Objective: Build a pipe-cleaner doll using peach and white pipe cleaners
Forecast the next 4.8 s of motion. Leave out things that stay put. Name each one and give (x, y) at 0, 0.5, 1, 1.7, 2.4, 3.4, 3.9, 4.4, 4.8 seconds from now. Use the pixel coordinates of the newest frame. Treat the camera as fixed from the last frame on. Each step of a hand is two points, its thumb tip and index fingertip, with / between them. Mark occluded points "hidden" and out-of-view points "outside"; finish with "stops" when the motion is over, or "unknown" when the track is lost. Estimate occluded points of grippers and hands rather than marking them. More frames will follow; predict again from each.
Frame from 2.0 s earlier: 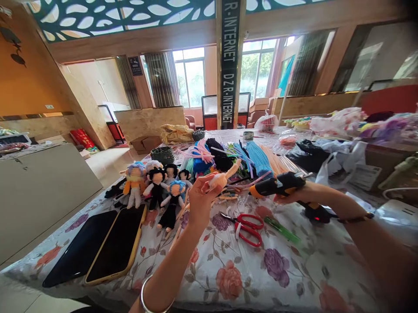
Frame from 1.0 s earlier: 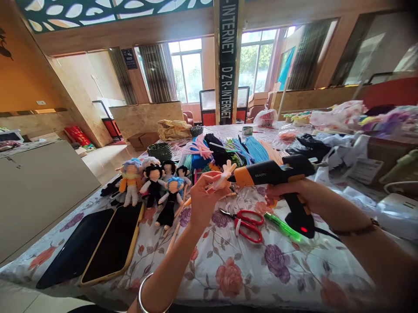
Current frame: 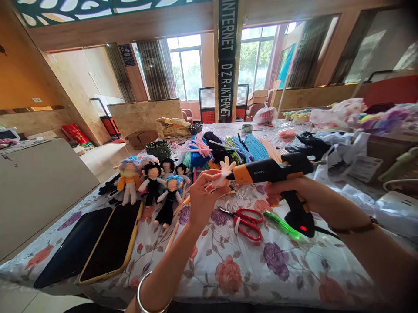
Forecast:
black and orange hot glue gun: (276, 170) (277, 170) (278, 169) (279, 167) (279, 166) (289, 161) (291, 168) (293, 173) (293, 173)
peach pipe-cleaner doll: (223, 174) (224, 175) (223, 178) (223, 178) (224, 178) (209, 169) (197, 168) (206, 160) (209, 159)
left hand: (232, 186)/(220, 184) (231, 184)/(220, 184) (231, 184)/(219, 185) (229, 184)/(215, 184) (229, 183)/(215, 183) (213, 175)/(200, 177) (198, 171)/(187, 172) (206, 161)/(195, 162) (209, 162)/(199, 161)
right hand: (265, 190)/(271, 194) (265, 189)/(271, 192) (265, 187)/(272, 192) (266, 187)/(277, 192) (266, 186)/(274, 191) (272, 176)/(267, 177) unknown

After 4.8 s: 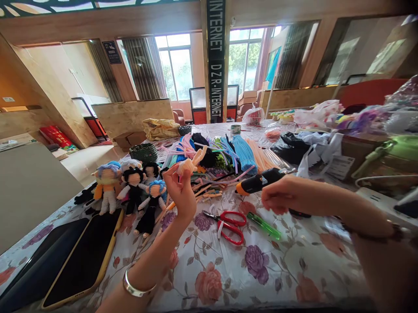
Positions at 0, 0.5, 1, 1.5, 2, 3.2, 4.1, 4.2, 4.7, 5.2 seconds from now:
peach pipe-cleaner doll: (189, 165) (191, 168) (195, 168) (214, 177) (221, 180) (223, 184) (224, 184) (224, 184) (222, 182) (221, 181)
short white pipe cleaner piece: (220, 229) (220, 228) (221, 209) (222, 188) (221, 189) (215, 185) (213, 184) (213, 184) (211, 181) (221, 189)
left hand: (189, 168)/(179, 168) (191, 173)/(182, 170) (194, 176)/(185, 171) (211, 186)/(203, 179) (217, 189)/(210, 180) (217, 191)/(213, 186) (218, 191)/(214, 184) (216, 190)/(214, 181) (213, 189)/(213, 177) (213, 188)/(212, 178)
right hand: (266, 203)/(276, 216) (225, 220)/(226, 228) (218, 217)/(219, 224) (230, 188)/(228, 187) (229, 188)/(231, 187) (228, 184)/(237, 183) (228, 184)/(236, 180) (229, 182)/(235, 179) (230, 182)/(239, 171) (232, 189)/(231, 190)

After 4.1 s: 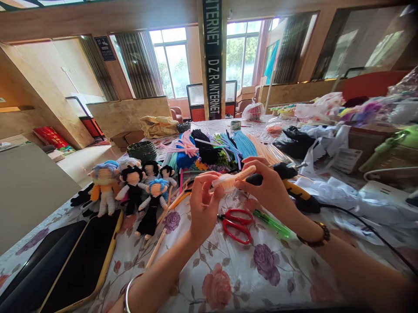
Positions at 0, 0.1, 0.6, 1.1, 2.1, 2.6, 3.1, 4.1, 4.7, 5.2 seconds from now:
short white pipe cleaner piece: (218, 181) (218, 181) (216, 178) (226, 185) hidden hidden hidden hidden hidden hidden
left hand: (224, 187)/(219, 181) (222, 187)/(219, 177) (219, 186)/(218, 173) (218, 185)/(217, 174) (227, 195)/(222, 177) (230, 196)/(225, 179) stops
right hand: (234, 180)/(242, 176) (234, 178)/(241, 175) (237, 177)/(246, 166) (240, 185)/(239, 186) (243, 186)/(238, 188) (250, 178)/(246, 183) (248, 179)/(243, 186) stops

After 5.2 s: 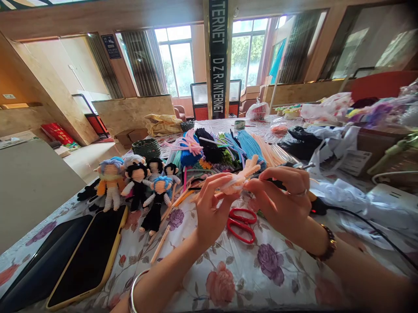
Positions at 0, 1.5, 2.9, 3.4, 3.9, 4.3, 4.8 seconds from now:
peach pipe-cleaner doll: (238, 181) (228, 181) (229, 183) (231, 183) (235, 181) (236, 181) (232, 184)
left hand: (237, 196)/(232, 180) (227, 185)/(223, 171) (226, 187)/(228, 176) stops
right hand: (252, 180)/(249, 186) (247, 178)/(245, 179) (247, 182)/(243, 184) (242, 181)/(243, 182) stops

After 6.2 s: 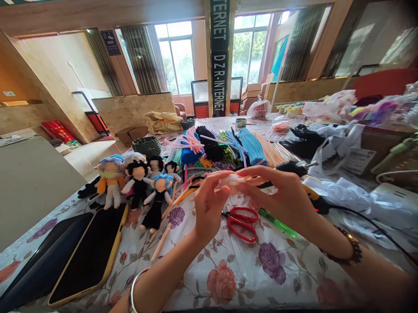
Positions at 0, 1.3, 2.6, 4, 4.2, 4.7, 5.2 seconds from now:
short white pipe cleaner piece: (233, 177) (238, 186) (232, 176) (231, 183) hidden hidden hidden
left hand: (227, 188)/(232, 175) (234, 195)/(239, 183) (223, 178)/(228, 173) (229, 181)/(227, 184) (224, 174)/(224, 180) (223, 173)/(222, 179) (220, 171)/(218, 177)
right hand: (239, 185)/(237, 179) (245, 190)/(237, 188) (243, 182)/(238, 181) (243, 188)/(235, 194) (241, 186)/(230, 188) (240, 187)/(231, 187) (241, 183)/(238, 185)

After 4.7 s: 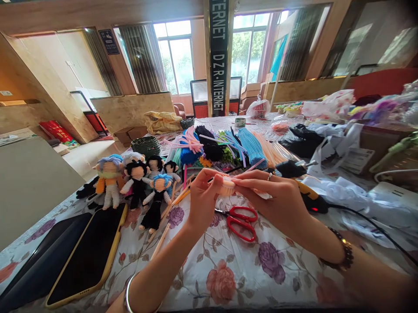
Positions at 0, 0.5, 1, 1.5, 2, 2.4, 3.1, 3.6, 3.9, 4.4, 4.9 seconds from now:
peach pipe-cleaner doll: (226, 187) (225, 182) (228, 185) (231, 186) (232, 186) (233, 186) (233, 181) (238, 183) stops
left hand: (222, 173)/(222, 179) (219, 170)/(218, 176) (224, 175)/(224, 180) (228, 178)/(227, 182) (226, 177)/(225, 181) (226, 177)/(227, 182) (238, 188)/(232, 177) (244, 192)/(238, 179) (244, 193)/(239, 179) (243, 192)/(238, 177) (246, 194)/(241, 179)
right hand: (240, 186)/(230, 187) (241, 183)/(238, 185) (241, 184)/(239, 190) (248, 183)/(240, 191) (243, 183)/(245, 189) (244, 183)/(245, 185) (244, 184)/(238, 177) (243, 188)/(237, 197) (251, 183)/(243, 194) (241, 187)/(240, 196) (245, 186)/(244, 200)

